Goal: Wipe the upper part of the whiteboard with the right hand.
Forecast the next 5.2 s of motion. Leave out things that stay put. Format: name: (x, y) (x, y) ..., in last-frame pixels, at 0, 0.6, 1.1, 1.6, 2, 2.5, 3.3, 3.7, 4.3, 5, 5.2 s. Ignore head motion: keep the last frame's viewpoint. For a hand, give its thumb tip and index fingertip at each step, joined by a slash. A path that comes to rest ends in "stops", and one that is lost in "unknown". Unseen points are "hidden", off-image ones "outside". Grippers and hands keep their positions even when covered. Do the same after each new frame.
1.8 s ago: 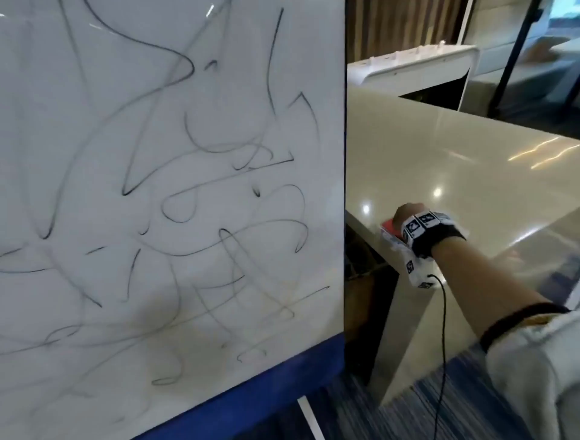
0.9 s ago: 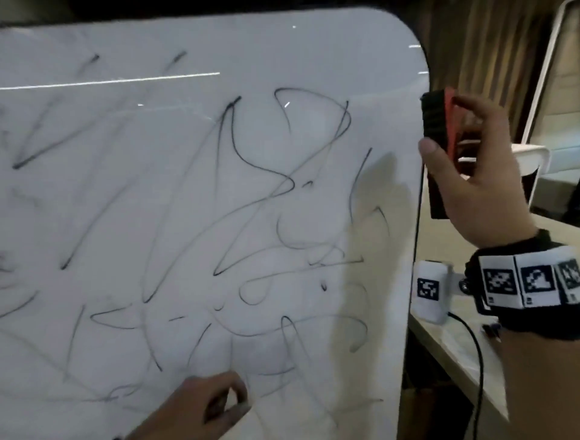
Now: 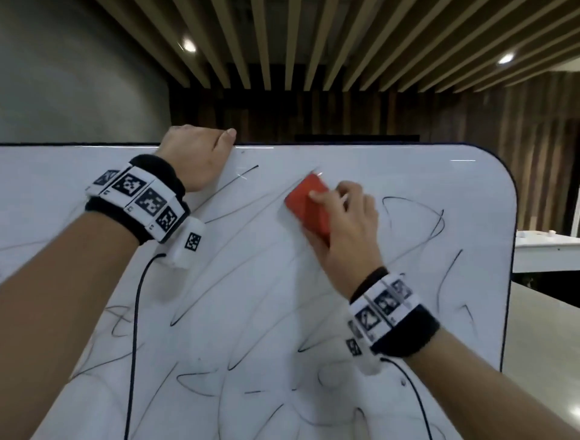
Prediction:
red board eraser: (313, 205) (297, 162) (240, 157) (181, 243) (203, 189) (266, 230) (393, 223) (420, 217) (385, 276) (406, 315) (442, 286)
left hand: (228, 129)/(214, 163) (183, 131)/(168, 159) (170, 137)/(182, 145) (166, 136)/(185, 139) (165, 134)/(183, 135) (168, 141)/(174, 148) (293, 174)/(279, 140) (311, 180)/(278, 145) (311, 178)/(276, 144) (309, 183)/(276, 144) (314, 212)/(287, 162)
right hand: (308, 223)/(318, 197) (283, 178)/(300, 151) (226, 174)/(242, 148) (177, 256)/(179, 232) (198, 210)/(207, 183) (260, 243)/(268, 218) (378, 237)/(397, 214) (403, 229)/(423, 209) (378, 290)/(383, 268) (397, 328)/(408, 305) (428, 297)/(446, 276)

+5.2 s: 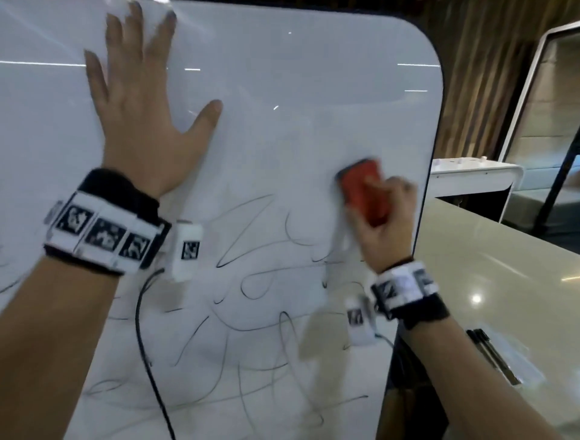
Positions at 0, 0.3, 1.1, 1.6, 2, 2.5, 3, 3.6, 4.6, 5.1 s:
red board eraser: (364, 192) (315, 263) (298, 302) (294, 122) (270, 332) (238, 84) (206, 311) (117, 223) (97, 325) (8, 251)
left hand: (211, 102)/(163, 23) (191, 198)/(172, 143) (198, 194)/(172, 144) (160, 194)/(169, 149) (169, 196)/(170, 153) (141, 189)/(157, 152) (11, 222)/outside outside outside outside
right hand: (351, 205)/(368, 181) (304, 278)/(316, 251) (298, 313)/(298, 294) (289, 151)/(290, 118) (277, 341)/(262, 337) (233, 114)/(230, 75) (214, 320)/(192, 314) (125, 236)/(104, 221) (122, 331)/(86, 333) (23, 269)/outside

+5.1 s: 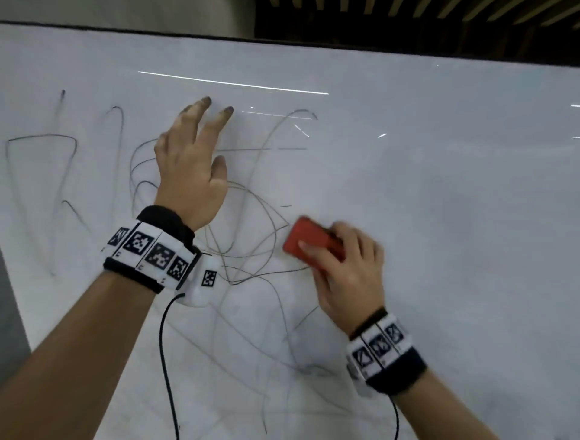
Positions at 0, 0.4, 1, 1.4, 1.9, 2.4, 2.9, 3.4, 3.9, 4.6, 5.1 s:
red board eraser: (314, 245) (334, 194) (302, 313) (339, 194) (313, 280) (311, 375) (339, 363) (453, 320) (365, 329) (399, 424) outside
left hand: (219, 166)/(226, 112) (233, 162)/(235, 118) (258, 176)/(245, 131) (250, 174)/(240, 138) (252, 182)/(236, 148) (254, 181)/(234, 150) (327, 245)/(305, 207) (331, 297)/(335, 261) (324, 297)/(333, 265) (377, 314)/(334, 271) (390, 310)/(335, 272)
right hand: (318, 261)/(308, 242) (330, 218)/(326, 193) (309, 330)/(292, 317) (327, 215)/(331, 188) (316, 297)/(306, 278) (326, 388)/(306, 383) (351, 378)/(338, 365) (436, 332)/(445, 315) (368, 347)/(360, 330) (409, 435)/(399, 423) outside

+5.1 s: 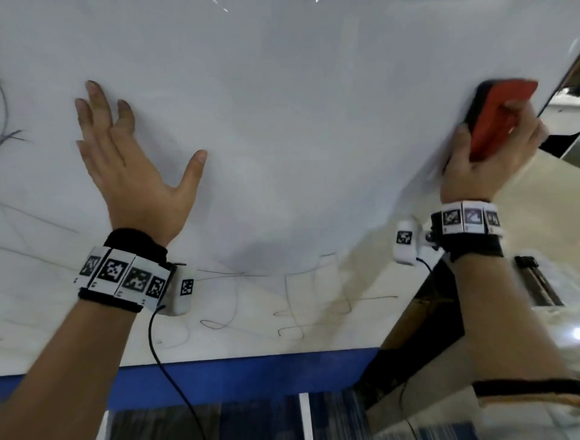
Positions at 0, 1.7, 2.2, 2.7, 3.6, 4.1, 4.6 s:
red board eraser: (494, 120) (357, 284) (369, 297) (380, 309) hidden hidden (346, 325)
right hand: (459, 131)/(496, 113) (365, 299)/(342, 294) unknown

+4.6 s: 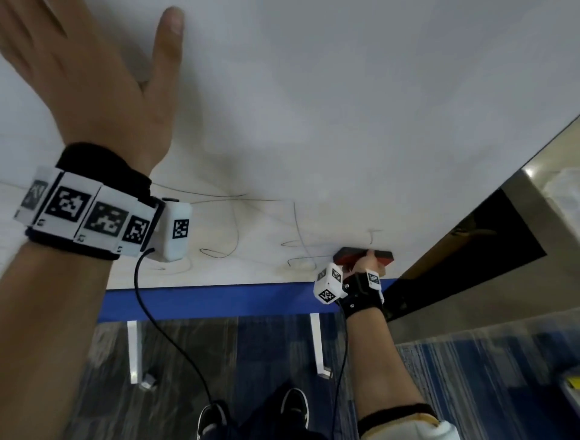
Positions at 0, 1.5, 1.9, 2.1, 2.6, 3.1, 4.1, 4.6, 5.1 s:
red board eraser: (363, 258) hidden (308, 232) (274, 267) (363, 143) (283, 202) (231, 267) (262, 268) (236, 226)

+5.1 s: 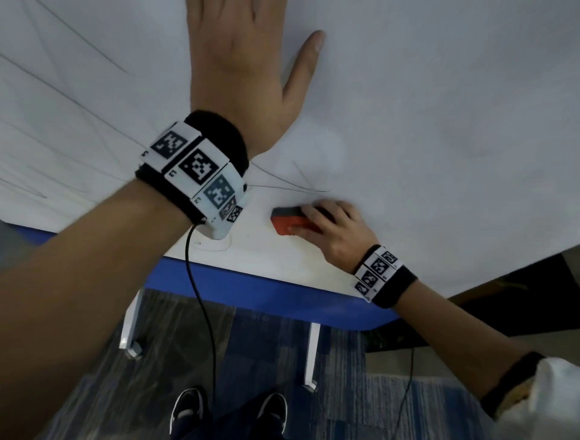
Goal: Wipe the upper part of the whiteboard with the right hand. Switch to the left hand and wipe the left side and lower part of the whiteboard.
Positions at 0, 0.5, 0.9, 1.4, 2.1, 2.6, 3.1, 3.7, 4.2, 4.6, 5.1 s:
red board eraser: (300, 220) (291, 250) (346, 159) (253, 233) (236, 260) (282, 3) (209, 76) hidden hidden hidden outside
left hand: (307, 16)/outside (279, 23)/outside (281, 19)/outside (233, 2)/outside (67, 127)/(100, 89) (127, 172)/(117, 129) outside unknown
right hand: (315, 221)/(295, 221) (304, 255)/(287, 251) (360, 171)/(336, 163) (269, 242)/(259, 243) (244, 269)/(241, 268) (294, 32)/outside (242, 96)/(219, 75) unknown

